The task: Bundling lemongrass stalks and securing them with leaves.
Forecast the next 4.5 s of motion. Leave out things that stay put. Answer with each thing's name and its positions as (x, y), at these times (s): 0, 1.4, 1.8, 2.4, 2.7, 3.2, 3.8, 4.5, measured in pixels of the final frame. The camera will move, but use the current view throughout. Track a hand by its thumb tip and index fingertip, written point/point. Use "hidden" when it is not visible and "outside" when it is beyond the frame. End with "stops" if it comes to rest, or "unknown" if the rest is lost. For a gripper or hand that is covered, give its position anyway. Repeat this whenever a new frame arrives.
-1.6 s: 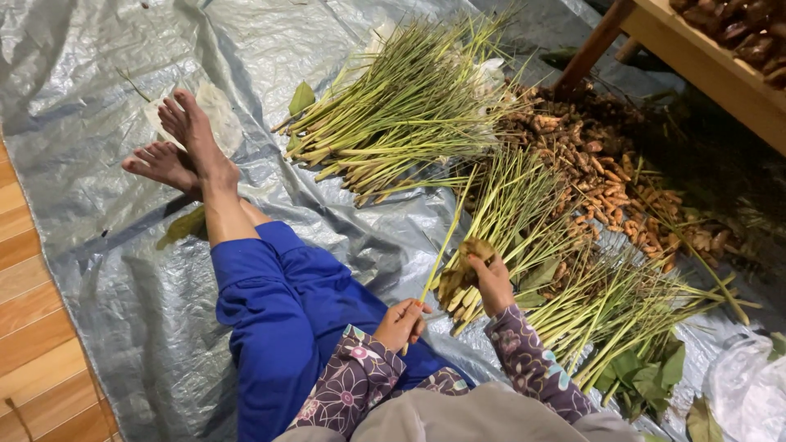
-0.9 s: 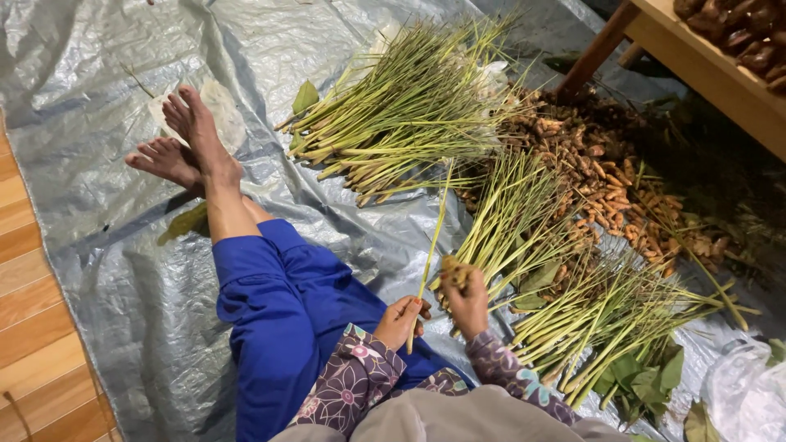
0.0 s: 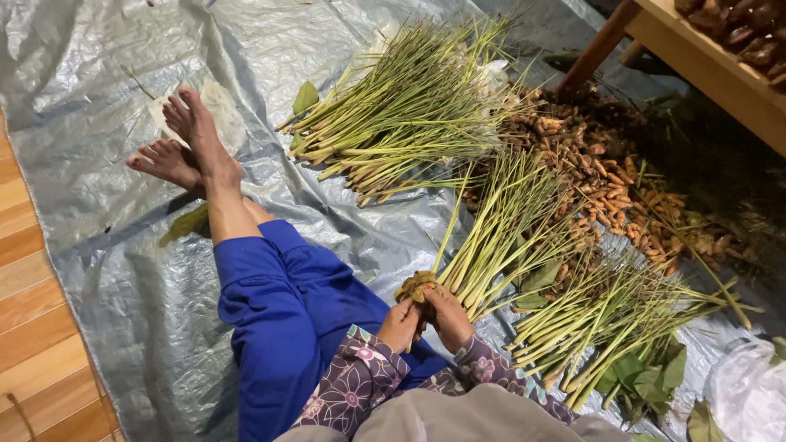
yellow-brown wiping rag: (419, 286) (469, 235) (493, 218) (533, 187) (591, 192) (428, 297) (451, 259) (429, 286)
lemongrass stalk: (442, 250) (472, 254) (479, 255) (484, 254) (455, 253) (456, 255) (463, 255) (447, 253)
left hand: (420, 306)/(425, 317) (431, 315)/(432, 326) (433, 317)/(432, 328) (425, 314)/(431, 326) (418, 312)/(426, 312) (423, 309)/(428, 302) (432, 314)/(435, 304) (428, 309)/(432, 306)
right hand: (422, 286)/(418, 292) (486, 230)/(485, 231) (511, 210)/(508, 211) (555, 187)/(553, 185) (594, 201)/(605, 194) (430, 302)/(420, 295) (467, 248)/(464, 248) (427, 285)/(418, 297)

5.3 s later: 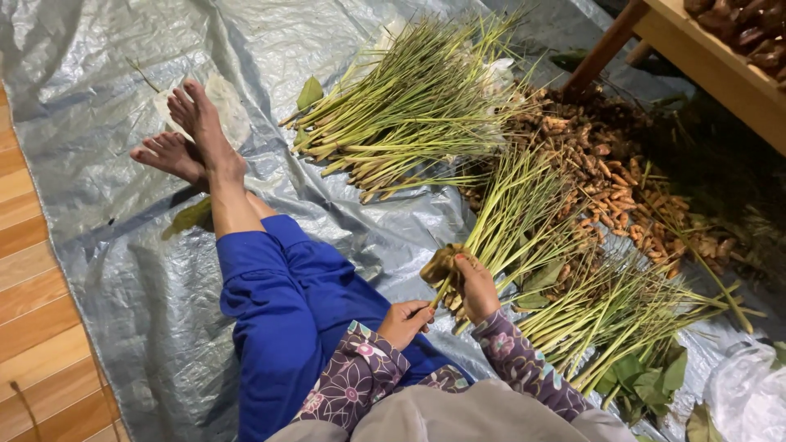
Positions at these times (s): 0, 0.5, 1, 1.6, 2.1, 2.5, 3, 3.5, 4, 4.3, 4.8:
yellow-brown wiping rag: (446, 264) (437, 281) (430, 286) (463, 243) (474, 249) (431, 293) (452, 262) (476, 223) (431, 301) (427, 295) (454, 257)
lemongrass stalk: (461, 253) (447, 242) (462, 248) (479, 231) (462, 243) (449, 245) (471, 243) (486, 235) (450, 237) (455, 236) (475, 239)
left hand: (431, 310)/(434, 306) (425, 302)/(431, 303) (430, 310)/(436, 312) (437, 319)/(441, 321) (435, 313)/(435, 309) (435, 312)/(436, 306) (438, 320)/(434, 316) (436, 322)/(435, 318) (426, 308)/(436, 308) (428, 315)/(432, 322) (440, 322)/(438, 332)
right hand: (458, 255)/(454, 256) (446, 270)/(435, 272) (447, 276)/(442, 283) (479, 230)/(476, 231) (486, 245)/(479, 236) (431, 301)/(426, 294) (463, 256)/(461, 253) (495, 223)/(493, 219) (438, 302)/(422, 306) (437, 298)/(433, 304) (474, 248)/(468, 246)

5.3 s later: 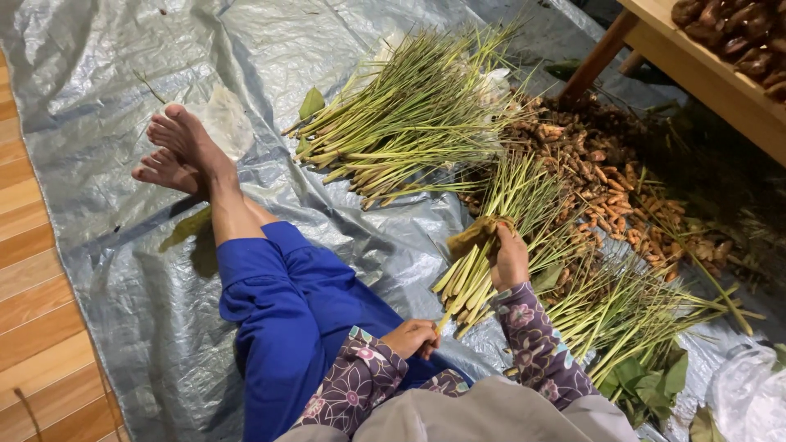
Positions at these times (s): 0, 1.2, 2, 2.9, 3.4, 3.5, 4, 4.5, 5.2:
yellow-brown wiping rag: (478, 233) (431, 300) (437, 287) (480, 240) (453, 281) (435, 299) (443, 273) (470, 240) (482, 221)
lemongrass stalk: (490, 246) (457, 239) (463, 247) (490, 249) (463, 245) (464, 250) (467, 252) (481, 244) (483, 245)
left hand: (436, 334)/(437, 345) (440, 325)/(432, 321) (437, 322)/(440, 316) (442, 336)/(440, 332) (435, 320)/(434, 317) (435, 319)/(436, 313) (435, 322)/(436, 319) (436, 326)/(436, 324) (437, 327)/(435, 325)
right hand: (501, 227)/(496, 225) (432, 298)/(427, 297) (448, 281)/(445, 278) (500, 232)/(499, 233) (463, 263)/(464, 269) (434, 307)/(425, 301) (452, 271)/(451, 267) (487, 238)/(485, 232) (498, 217)/(499, 211)

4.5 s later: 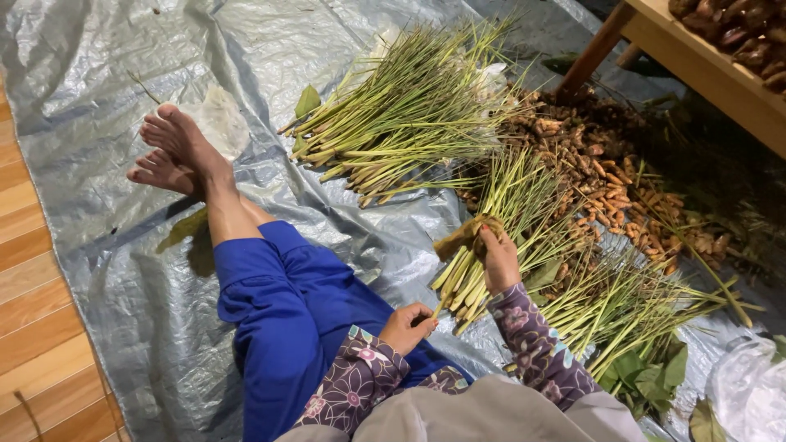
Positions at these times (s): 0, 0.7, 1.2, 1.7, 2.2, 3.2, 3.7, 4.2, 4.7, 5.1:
yellow-brown wiping rag: (467, 236) (479, 216) (510, 189) (610, 197) (443, 327) (488, 313) (499, 280) (493, 299) (613, 361) (565, 366)
lemongrass stalk: (478, 239) (480, 240) (493, 245) (461, 251) (473, 250) hidden hidden hidden hidden hidden
right hand: (484, 233)/(482, 227) (495, 212)/(496, 206) (523, 188)/(527, 179) (610, 208)/(622, 195) (435, 299)/(440, 307) (489, 285)/(498, 294) (496, 257)/(503, 263) (508, 285)/(507, 282) (610, 355)/(606, 348) (573, 354)/(575, 359)

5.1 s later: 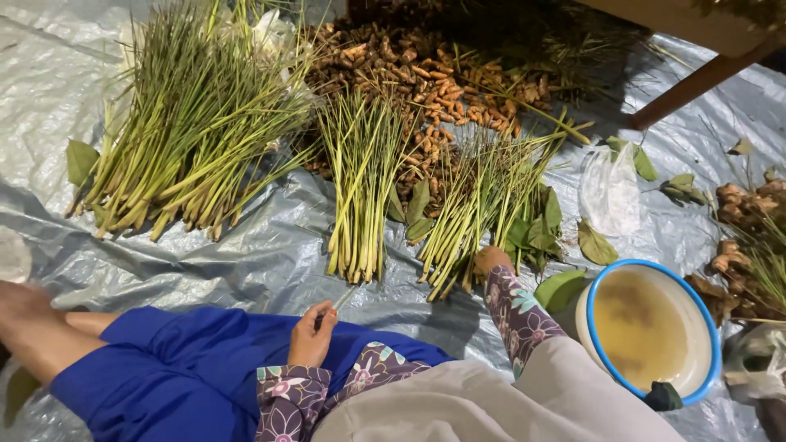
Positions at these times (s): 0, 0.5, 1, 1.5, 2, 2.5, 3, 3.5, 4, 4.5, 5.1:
yellow-brown wiping rag: (475, 269) (461, 269) (344, 293) (318, 296) (307, 309) (305, 299) (310, 258) (314, 314) (305, 298) (297, 277) (293, 292)
lemongrass stalk: hidden (489, 222) (345, 191) (293, 236) (304, 239) (313, 242) (321, 228) (297, 251) (312, 242) (313, 242) (300, 251)
left hand: (333, 314)/(332, 304) (331, 318)/(331, 308) (337, 312)/(334, 302) (323, 318)/(329, 312) (325, 320)/(330, 324) (330, 321)/(335, 315) (330, 323)/(335, 314) (321, 324)/(329, 313) (333, 325)/(336, 318) stops
right hand: (476, 256)/(481, 258) (467, 243)/(462, 248) (335, 278)/(334, 276) (321, 282)/(311, 277) (319, 302)/(318, 303) (311, 287)/(310, 285) (319, 248)/(314, 247) (319, 317)/(322, 289) (312, 292)/(310, 289) (297, 262)/(296, 260) (294, 279)/(295, 281)

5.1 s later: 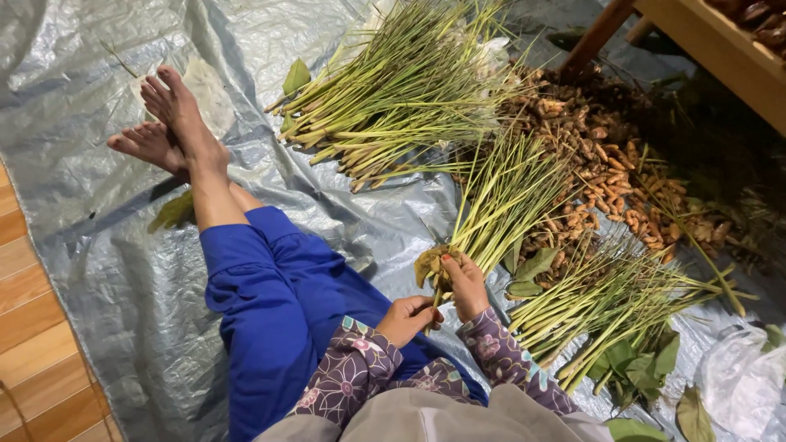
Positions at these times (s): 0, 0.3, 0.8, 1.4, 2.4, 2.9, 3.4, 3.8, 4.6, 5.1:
yellow-brown wiping rag: (434, 263) (440, 255) (449, 245) (457, 230) (461, 261) (418, 291) (417, 285) (428, 270) (447, 242) (455, 225)
lemongrass stalk: (456, 233) (462, 234) (467, 234) (472, 233) (442, 228) (442, 229) (446, 226) (457, 231) (466, 233) (470, 231)
right hand: (442, 253)/(440, 255) (448, 243)/(448, 248) (458, 233)/(459, 234) (469, 223)/(468, 221) (482, 249)/(469, 245) (427, 289)/(422, 283) (431, 280)/(427, 286) (443, 265)/(438, 265) (460, 237)/(457, 237) (471, 220)/(467, 217)

